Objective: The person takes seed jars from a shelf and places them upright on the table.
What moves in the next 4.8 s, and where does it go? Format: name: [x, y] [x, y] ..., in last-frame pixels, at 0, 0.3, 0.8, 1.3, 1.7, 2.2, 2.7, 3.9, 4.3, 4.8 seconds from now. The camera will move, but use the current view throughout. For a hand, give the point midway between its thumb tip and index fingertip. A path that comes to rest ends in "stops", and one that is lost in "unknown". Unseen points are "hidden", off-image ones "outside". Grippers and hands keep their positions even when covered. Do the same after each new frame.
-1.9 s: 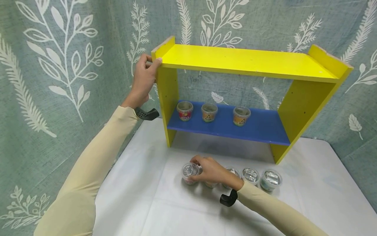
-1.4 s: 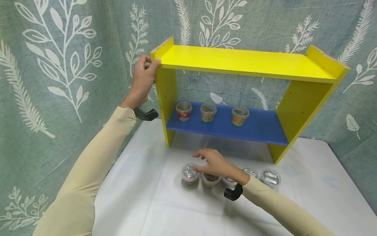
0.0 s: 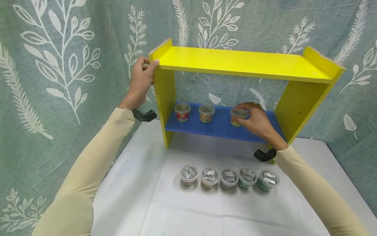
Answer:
small seed jar with orange label: [238, 117] [238, 117] [238, 117] [237, 117] [237, 116] [237, 117] [233, 120] [219, 126] [212, 129] [203, 134]
right hand: [226, 113] [232, 109] [233, 109] [231, 111] [232, 112] [231, 111] [228, 115] [212, 124] [206, 127] [197, 132]

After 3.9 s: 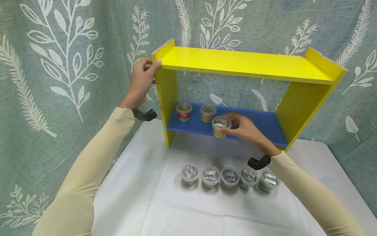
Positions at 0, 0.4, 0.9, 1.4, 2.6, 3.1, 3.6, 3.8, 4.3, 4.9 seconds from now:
small seed jar with orange label: [221, 127] [214, 130] [205, 134] [195, 140] [174, 157] [173, 164] [173, 167] stops
right hand: [214, 124] [208, 127] [199, 132] [189, 138] [167, 155] [166, 161] [166, 162] [165, 164] [166, 164] [179, 146]

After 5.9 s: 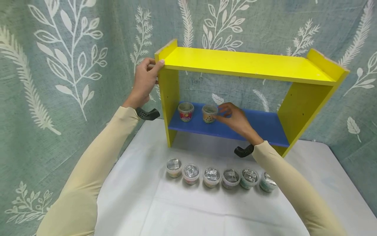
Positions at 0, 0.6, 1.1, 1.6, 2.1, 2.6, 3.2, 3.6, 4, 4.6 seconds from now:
small seed jar with spotted yellow label: [210, 113] [210, 114] [210, 114] [209, 113] [212, 115] [215, 119] [213, 128] [212, 135] [211, 144] [208, 161]
right hand: [209, 112] [208, 111] [204, 110] [203, 109] [206, 111] [209, 115] [207, 125] [206, 132] [205, 142] [201, 158]

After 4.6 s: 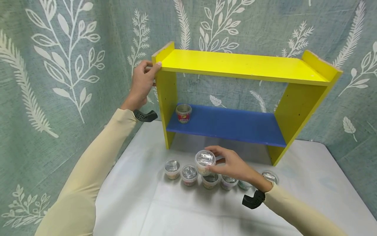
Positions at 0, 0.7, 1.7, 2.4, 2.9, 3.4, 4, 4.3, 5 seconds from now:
small seed jar with spotted yellow label: [205, 161] [200, 182] [196, 197] stops
right hand: [198, 158] [193, 181] [189, 195] [191, 191] [193, 161] [187, 132] [183, 113] [180, 110] [176, 108]

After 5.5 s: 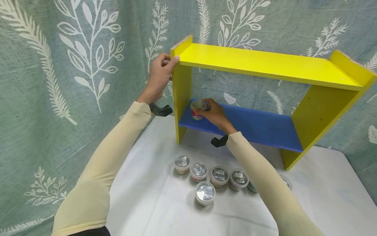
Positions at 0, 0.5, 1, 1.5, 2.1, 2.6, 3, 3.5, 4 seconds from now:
small seed jar with red label: [198, 110] [202, 111] [207, 114] [212, 120] [218, 131] [225, 141] [229, 150] [232, 162] [234, 177]
right hand: [192, 105] [195, 106] [200, 109] [205, 115] [211, 128] [218, 138] [222, 147] [224, 159] [226, 173]

